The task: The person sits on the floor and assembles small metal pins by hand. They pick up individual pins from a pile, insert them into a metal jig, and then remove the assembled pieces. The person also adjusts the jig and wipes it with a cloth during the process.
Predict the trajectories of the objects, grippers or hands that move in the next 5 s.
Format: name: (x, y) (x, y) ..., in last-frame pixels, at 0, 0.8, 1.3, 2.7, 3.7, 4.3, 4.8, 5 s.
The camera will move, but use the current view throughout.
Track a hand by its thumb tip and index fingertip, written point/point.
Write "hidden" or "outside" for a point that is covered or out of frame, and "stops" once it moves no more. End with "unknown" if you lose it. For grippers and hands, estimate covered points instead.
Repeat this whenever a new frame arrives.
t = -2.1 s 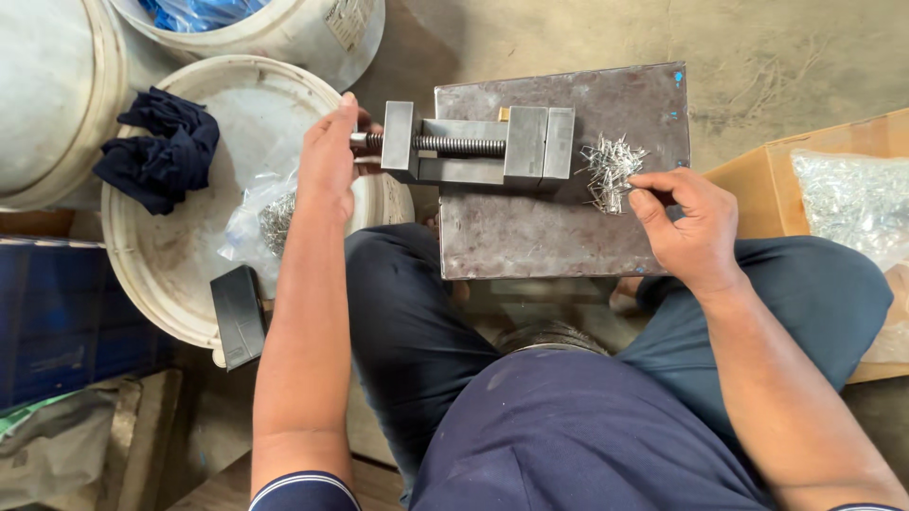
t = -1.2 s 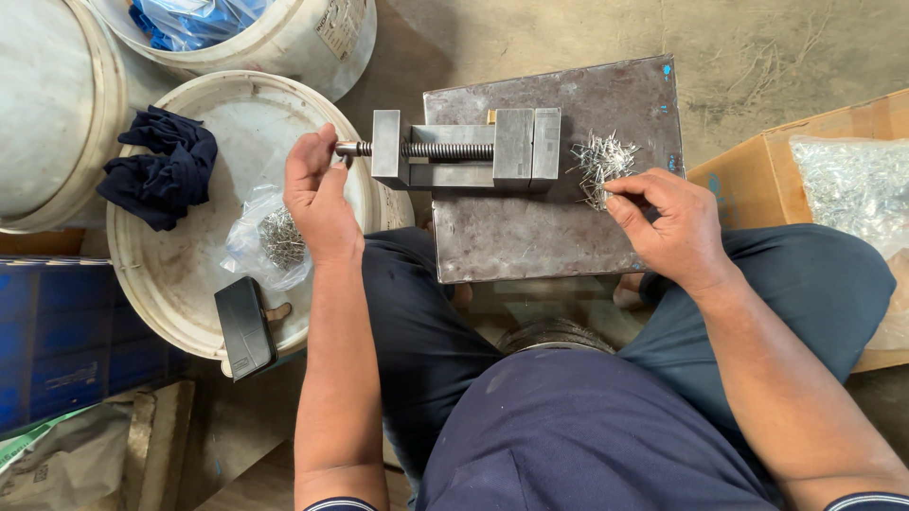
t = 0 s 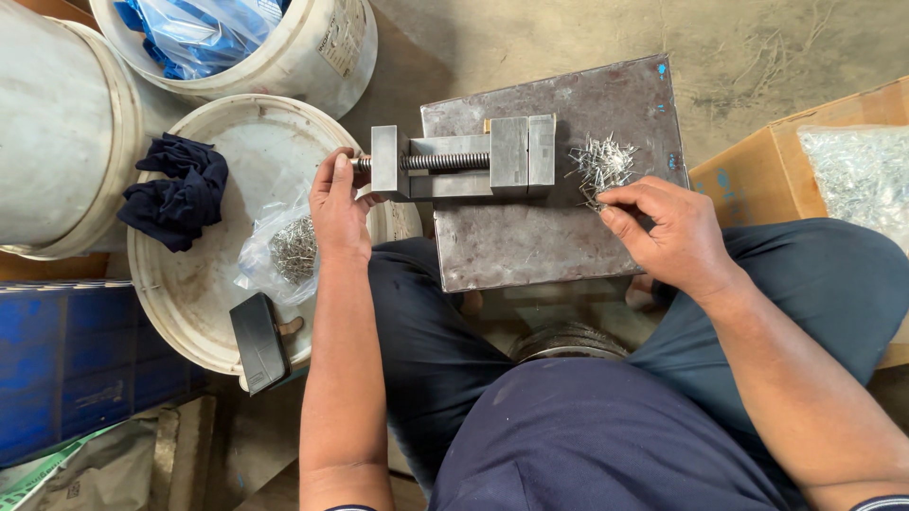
small metal pin: hidden hidden (564, 202) (520, 126) hidden hidden hidden hidden
left hand: (342, 158)/(351, 150) (312, 182)/(314, 177) (529, 201)/(526, 207) (554, 215)/(554, 210) (550, 202)/(554, 201) (552, 203)/(555, 199) (558, 209)/(563, 202) (558, 208)/(560, 207)
right hand: (605, 214)/(606, 198) (616, 197)/(617, 188) (570, 206)/(571, 196) (537, 125)/(538, 121) (592, 206)/(597, 191) (590, 202)/(593, 195) (600, 190)/(599, 189) (592, 191)/(589, 193)

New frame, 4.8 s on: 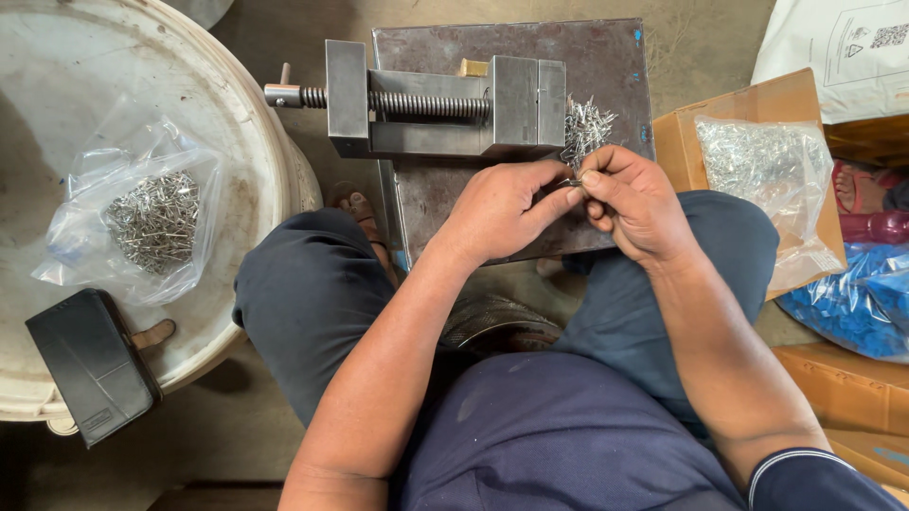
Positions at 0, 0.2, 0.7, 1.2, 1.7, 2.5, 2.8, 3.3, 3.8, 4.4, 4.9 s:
small metal pin: (574, 182) (571, 183) (591, 164) (540, 75) hidden hidden hidden hidden hidden hidden hidden
small metal pin: hidden hidden hidden hidden (572, 165) (546, 74) (544, 78) hidden hidden hidden hidden
small metal pin: hidden hidden hidden hidden hidden hidden hidden (579, 179) (581, 179) (588, 120) (551, 83)
left hand: (571, 192)/(566, 184) (566, 191)/(559, 189) (571, 186)/(561, 188) (568, 177)/(558, 189) (564, 175)/(559, 192) (577, 183)/(571, 188) (575, 177)/(568, 187) (584, 189)/(571, 193) (584, 202)/(560, 196) (588, 183)/(576, 179) (584, 187)/(573, 185)
right hand: (593, 174)/(589, 173) (588, 174)/(582, 176) (602, 155)/(599, 150) (551, 72)/(556, 61) (590, 163)/(584, 151) (558, 74)/(562, 65) (552, 80)/(557, 67) (596, 169)/(590, 179) (595, 166)/(590, 176) (601, 123)/(603, 112) (566, 82)/(568, 70)

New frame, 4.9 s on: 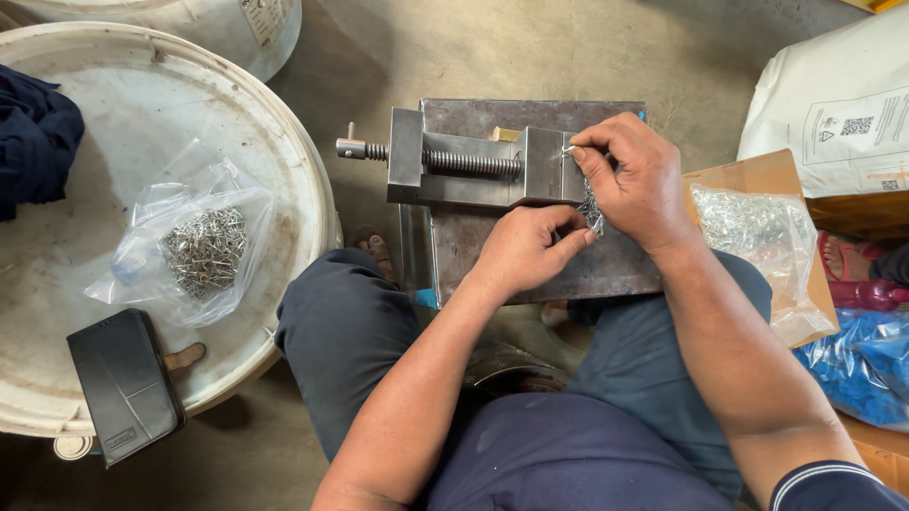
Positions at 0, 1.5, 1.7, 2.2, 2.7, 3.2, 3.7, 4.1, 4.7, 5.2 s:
small metal pin: hidden hidden hidden (584, 225) (586, 223) (567, 145) (565, 146) (565, 144) (560, 149) hidden
left hand: (592, 236)/(581, 233) (567, 237)/(564, 229) (568, 237)/(563, 228) (588, 244)/(569, 242) (585, 233)/(580, 230) (582, 237)/(573, 224) stops
right hand: (579, 149)/(581, 140) (584, 227)/(590, 209) (584, 226)/(591, 215) (593, 226)/(598, 217) (596, 227)/(597, 213) (574, 146)/(582, 138) (572, 147)/(578, 141) (576, 143)/(582, 137) (574, 150)/(574, 142) (605, 179)/(606, 148)

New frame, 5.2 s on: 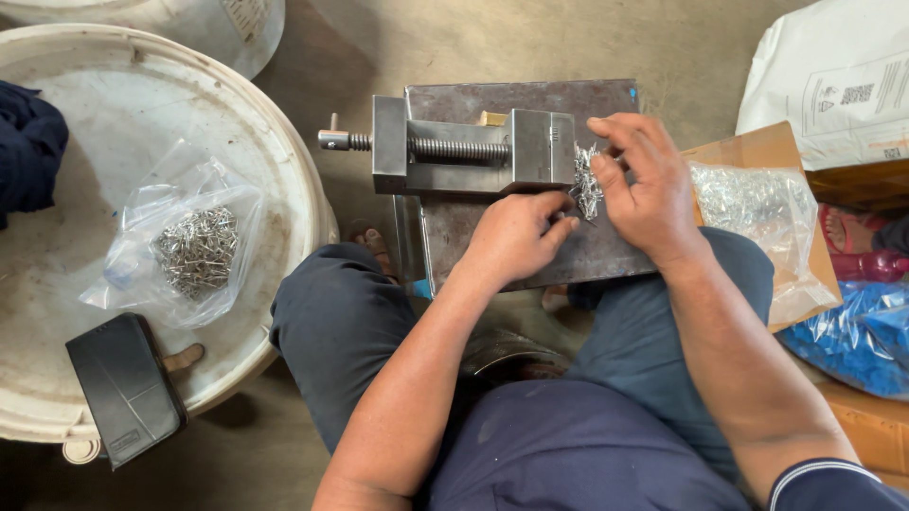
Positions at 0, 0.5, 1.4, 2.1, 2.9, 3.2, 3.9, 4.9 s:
left hand: (576, 221)/(570, 207) (570, 224)/(568, 211) (565, 224)/(567, 209) (562, 223)/(566, 208) (565, 225)/(570, 206) (580, 230)/(575, 215) (578, 222)/(567, 225) (575, 233)/(560, 230)
right hand: (600, 158)/(600, 126) (586, 223)/(591, 212) (576, 226)/(583, 221) (565, 237)/(574, 223) (587, 215)/(587, 217) (605, 204)/(599, 220) (591, 215)/(587, 200) (585, 224)/(588, 217)

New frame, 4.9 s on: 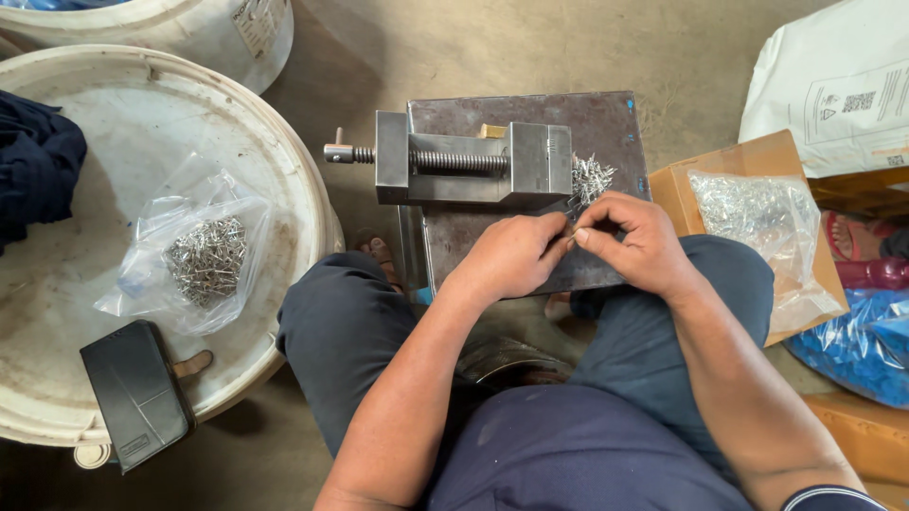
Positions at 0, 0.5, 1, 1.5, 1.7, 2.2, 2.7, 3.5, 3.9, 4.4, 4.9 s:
small metal pin: (571, 236) (577, 194) (574, 195) (555, 143) (560, 144) (554, 144) hidden hidden hidden hidden hidden
left hand: (571, 242)/(557, 239) (570, 224)/(559, 228) (573, 226)/(562, 228) (571, 227)/(564, 228) (573, 227)/(562, 228) (575, 228)/(564, 228) (574, 222)/(567, 229) (575, 231)/(567, 232) (573, 228)/(562, 228) (574, 220)/(566, 228) (573, 211)/(570, 220)
right hand: (581, 234)/(584, 227) (594, 192)/(588, 186) (585, 189)/(587, 185) (564, 141)/(567, 136) (566, 140)/(569, 134) (563, 142)/(563, 135) (593, 195)/(581, 192) (587, 217)/(584, 213) (590, 202)/(586, 198) (590, 207)/(585, 202) (593, 197)/(589, 195)

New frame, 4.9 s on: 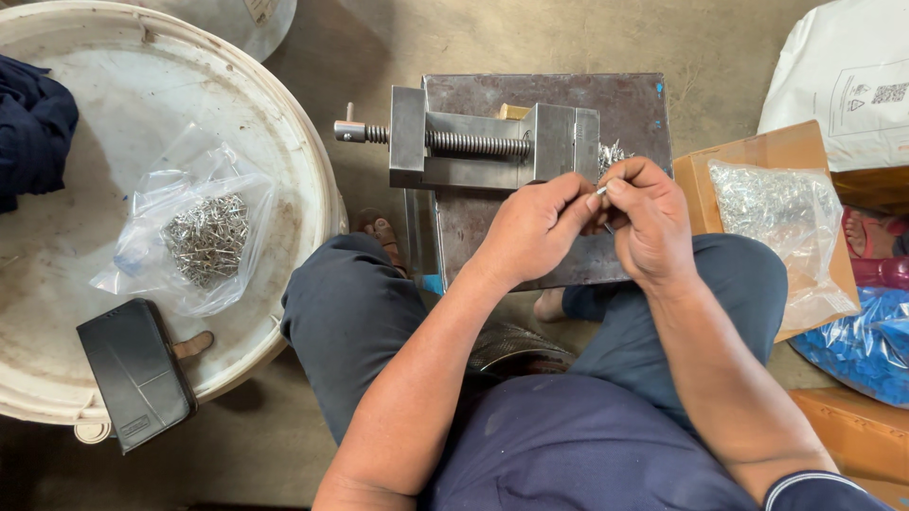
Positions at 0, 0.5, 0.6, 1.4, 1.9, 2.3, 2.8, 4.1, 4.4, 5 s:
small metal pin: (601, 192) (593, 191) (591, 188) (599, 196) (589, 193) (592, 213) (592, 195) (618, 244) (618, 250) (595, 165)
left hand: (597, 199)/(592, 208) (583, 184)/(581, 207) (579, 184)/(577, 206) (587, 198)/(587, 220) (574, 187)/(585, 205) (586, 206)/(585, 227) (575, 194)/(581, 214) (615, 226)/(612, 241) (608, 229)/(603, 249) (522, 195)/(529, 207)
right hand: (617, 184)/(612, 182) (612, 198)/(609, 181) (608, 205)/(609, 184) (603, 201)/(610, 194) (586, 189)/(604, 190) (603, 213)/(608, 206) (613, 192)/(613, 184) (630, 246)/(627, 246) (628, 254)/(632, 256) (609, 169)/(617, 166)

